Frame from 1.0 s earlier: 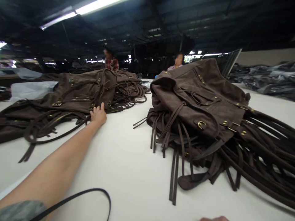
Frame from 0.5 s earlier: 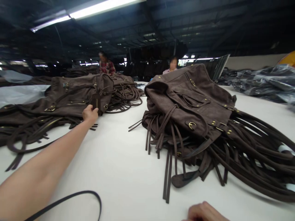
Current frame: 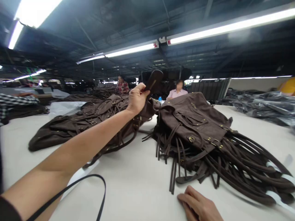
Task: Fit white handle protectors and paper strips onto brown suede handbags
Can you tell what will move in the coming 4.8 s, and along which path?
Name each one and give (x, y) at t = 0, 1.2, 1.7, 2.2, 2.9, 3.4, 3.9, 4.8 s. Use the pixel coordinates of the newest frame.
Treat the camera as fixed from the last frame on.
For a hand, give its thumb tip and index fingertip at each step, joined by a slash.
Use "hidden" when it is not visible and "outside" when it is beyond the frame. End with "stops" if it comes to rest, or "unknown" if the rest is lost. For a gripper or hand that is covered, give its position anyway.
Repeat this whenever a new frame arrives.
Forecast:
brown suede handbag: (121, 117) (130, 160) hidden (154, 195) (162, 205) outside outside outside
left hand: (149, 93)/(147, 94) (123, 133)/(113, 136) unknown

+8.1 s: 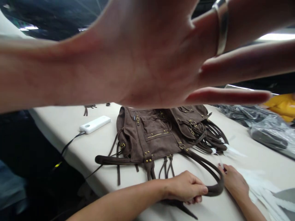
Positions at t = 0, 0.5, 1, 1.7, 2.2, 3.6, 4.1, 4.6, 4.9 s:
brown suede handbag: (150, 135) (150, 135) (150, 135) (152, 135) (151, 135) (156, 136) (155, 132) (162, 131) (164, 131)
left hand: (206, 192)/(203, 199) (207, 192)/(203, 199) (206, 192)/(203, 199) (208, 193)/(202, 200) (206, 193)/(203, 200) (211, 188)/(199, 192) (225, 183)/(211, 185) (211, 176)/(201, 178) (214, 186)/(203, 188)
right hand: (219, 164)/(219, 170) (218, 165)/(218, 172) (219, 165)/(218, 171) (220, 165)/(218, 170) (217, 165)/(218, 172) (222, 169)/(219, 170) (214, 186)/(209, 186) outside outside

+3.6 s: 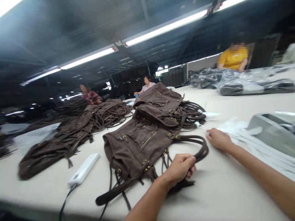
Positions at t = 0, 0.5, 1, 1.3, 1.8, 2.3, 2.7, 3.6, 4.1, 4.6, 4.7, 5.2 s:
brown suede handbag: (138, 144) (139, 140) (143, 136) (145, 135) (145, 136) (144, 138) (136, 145) (139, 151) (140, 158) (145, 157) (146, 156) (148, 152)
white serrated handle protector strip: hidden hidden hidden hidden hidden (230, 137) (219, 134) (182, 166) (195, 200) (197, 183) (204, 181) (192, 173)
left hand: (195, 156)/(191, 165) (205, 145)/(199, 153) (194, 146)/(191, 152) (199, 152)/(195, 159) (196, 149)/(193, 157) (197, 149)/(193, 158) (197, 148)/(192, 155) (198, 192)/(200, 204) (192, 197)/(189, 215) (204, 185)/(199, 206) (207, 182)/(206, 192) (190, 173)/(189, 169)
right hand: (206, 133)/(205, 135) (203, 150)/(201, 153) (256, 150)/(248, 148) (252, 152)/(251, 151) (254, 136)/(250, 132) (234, 146)/(237, 145) (228, 138)/(226, 137) (187, 176)/(187, 182) (197, 202)/(191, 195) (223, 208)/(204, 191) (220, 197)/(209, 192) (201, 180)/(199, 183)

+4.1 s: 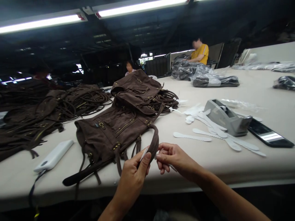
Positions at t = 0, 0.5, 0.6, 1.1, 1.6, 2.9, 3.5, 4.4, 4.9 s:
brown suede handbag: (113, 132) (118, 131) (119, 129) (121, 127) (121, 129) (113, 130) (120, 131) (108, 131) (111, 142)
white serrated handle protector strip: (156, 156) (158, 145) (163, 143) (157, 141) (160, 145) (156, 155) (166, 163) (178, 164) (201, 132)
left hand: (153, 154)/(151, 167) (162, 146)/(159, 160) (164, 144)/(164, 151) (155, 140)/(156, 140) (158, 145)/(159, 145) (155, 155)/(153, 157) (166, 167)/(164, 179) (152, 173)/(151, 154) (133, 162)/(136, 149)
right hand: (155, 156)/(154, 155) (170, 155)/(162, 150) (170, 150)/(165, 149) (161, 143)/(161, 146) (159, 146)/(159, 148) (155, 155)/(156, 158) (170, 162)/(172, 177) (167, 139)/(161, 137) (183, 106)/(173, 112)

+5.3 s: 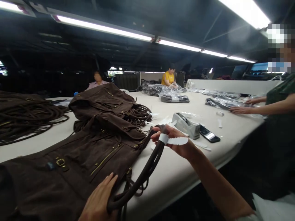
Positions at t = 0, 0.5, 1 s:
brown suede handbag: (78, 172) (80, 178) (104, 161)
white serrated handle protector strip: (172, 141) (175, 182) (184, 185)
left hand: (115, 199)/(117, 176) (174, 175)/(169, 161) (184, 175)/(175, 177)
right hand: (165, 124)/(153, 130) (163, 165)/(156, 163) (180, 186)/(183, 202)

